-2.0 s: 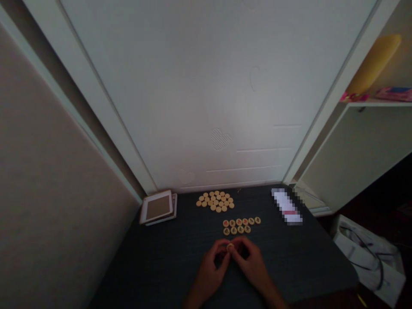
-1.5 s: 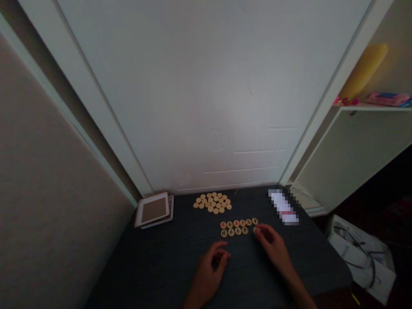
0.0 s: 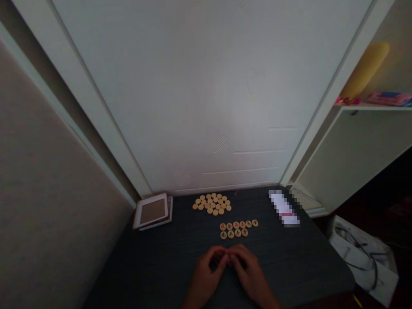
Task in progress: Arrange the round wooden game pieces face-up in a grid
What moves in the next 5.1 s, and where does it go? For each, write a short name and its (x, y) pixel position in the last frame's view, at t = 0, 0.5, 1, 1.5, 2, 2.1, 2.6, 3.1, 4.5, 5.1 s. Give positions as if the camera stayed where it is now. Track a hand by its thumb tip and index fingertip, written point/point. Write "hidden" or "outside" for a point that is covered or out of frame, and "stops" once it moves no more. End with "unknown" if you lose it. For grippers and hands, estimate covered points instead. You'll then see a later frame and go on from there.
round wooden game piece with red character: (228, 252) (228, 251) (229, 252) (227, 251) (228, 253) (229, 253) (255, 233) (252, 231) stops
round wooden game piece with dark character: (195, 207) (195, 207) (195, 207) (195, 207) (195, 207) (195, 207) (195, 207) (195, 207) (194, 206) (226, 247)
left hand: (228, 256)/(229, 253) (229, 258)/(229, 252) (230, 257)/(230, 255) (229, 257)/(230, 252) (230, 258)/(231, 253) (230, 260)/(232, 254) (228, 258)/(229, 252) (228, 257)/(229, 254) (197, 209)/(194, 210) (226, 249)/(226, 249)
right hand: (230, 256)/(224, 254) (230, 256)/(227, 256) (230, 258)/(226, 255) (230, 257)/(227, 253) (232, 254)/(228, 253) (230, 255)/(229, 254) (256, 235)/(255, 231) (251, 230)/(253, 231) (245, 247)/(241, 247) (226, 253)/(222, 248)

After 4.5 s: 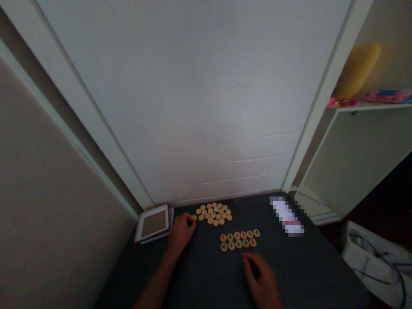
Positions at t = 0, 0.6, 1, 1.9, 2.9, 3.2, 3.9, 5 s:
round wooden game piece with dark character: (194, 217) (223, 260) (221, 264) (222, 260) (225, 263) stops
left hand: (197, 220)/(194, 221) (225, 263)/(225, 262) (222, 260)/(224, 260) (226, 267)/(225, 259) (229, 268)/(229, 261) stops
right hand: (244, 260)/(241, 259) (225, 266)/(221, 261) (226, 269)/(221, 257) (229, 263)/(226, 262) stops

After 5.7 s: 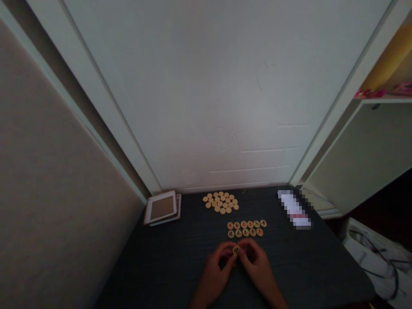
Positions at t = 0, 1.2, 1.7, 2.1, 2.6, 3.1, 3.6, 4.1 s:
round wooden game piece with dark character: (236, 250) (237, 251) (235, 249) (241, 252) (274, 232) (269, 231) stops
left hand: (238, 255)/(239, 248) (239, 257)/(240, 248) (237, 253)/(237, 249) (235, 250)/(235, 249) (236, 250)/(235, 250) (235, 251)/(235, 251) (235, 252)/(235, 252) (219, 221)/(221, 219)
right hand: (237, 249)/(237, 250) (237, 249)/(237, 249) (237, 251)/(235, 249) (244, 252)/(241, 250) (273, 231)/(272, 228) (269, 230)/(270, 231) (270, 229)/(269, 229) (274, 235)/(272, 231)

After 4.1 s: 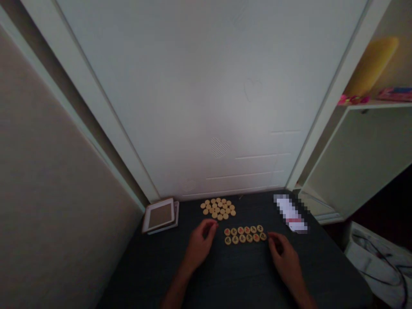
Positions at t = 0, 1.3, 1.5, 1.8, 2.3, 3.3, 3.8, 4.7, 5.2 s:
round wooden game piece with dark character: (205, 211) (226, 255) (229, 254) (228, 255) (229, 256) (226, 255) (227, 258) (226, 258) (249, 251)
left hand: (215, 227)/(218, 226) (228, 258)/(229, 251) (229, 256)/(231, 254) (229, 256)/(231, 253) (232, 262)/(230, 259) (230, 260)/(228, 254) (227, 257)/(226, 256) (228, 258)/(228, 256) (231, 265)/(230, 259)
right hand: (270, 241)/(268, 236) (231, 263)/(227, 252) (231, 262)/(228, 256) (231, 258)/(228, 257) (232, 256)/(231, 258) (230, 261)/(228, 255) (229, 260)/(227, 257) (230, 259)/(227, 256) (252, 251)/(250, 250)

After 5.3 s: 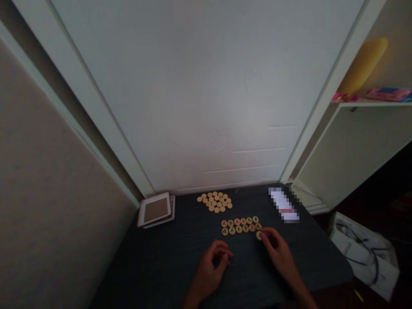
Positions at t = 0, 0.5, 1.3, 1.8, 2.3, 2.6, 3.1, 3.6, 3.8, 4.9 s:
round wooden game piece with dark character: (200, 199) (200, 199) (200, 199) (200, 198) (212, 223) (226, 247) (226, 247) (229, 252) (229, 251) (228, 249)
left hand: (229, 253)/(228, 249) (230, 253)/(229, 251) (219, 227)/(220, 227) (202, 201)/(201, 195) (212, 223)/(211, 217) (228, 250)/(228, 245) (226, 249)/(228, 245) (229, 254)/(232, 247) (228, 251)/(230, 250) (229, 250)/(230, 247)
right hand: (261, 235)/(259, 233) (262, 234)/(262, 235) (261, 237)/(261, 234) (265, 235)/(263, 232) (250, 244)/(245, 238) (231, 255)/(226, 248) (230, 252)/(227, 250) (230, 252)/(231, 251) (230, 252)/(232, 253) (229, 251)/(229, 250)

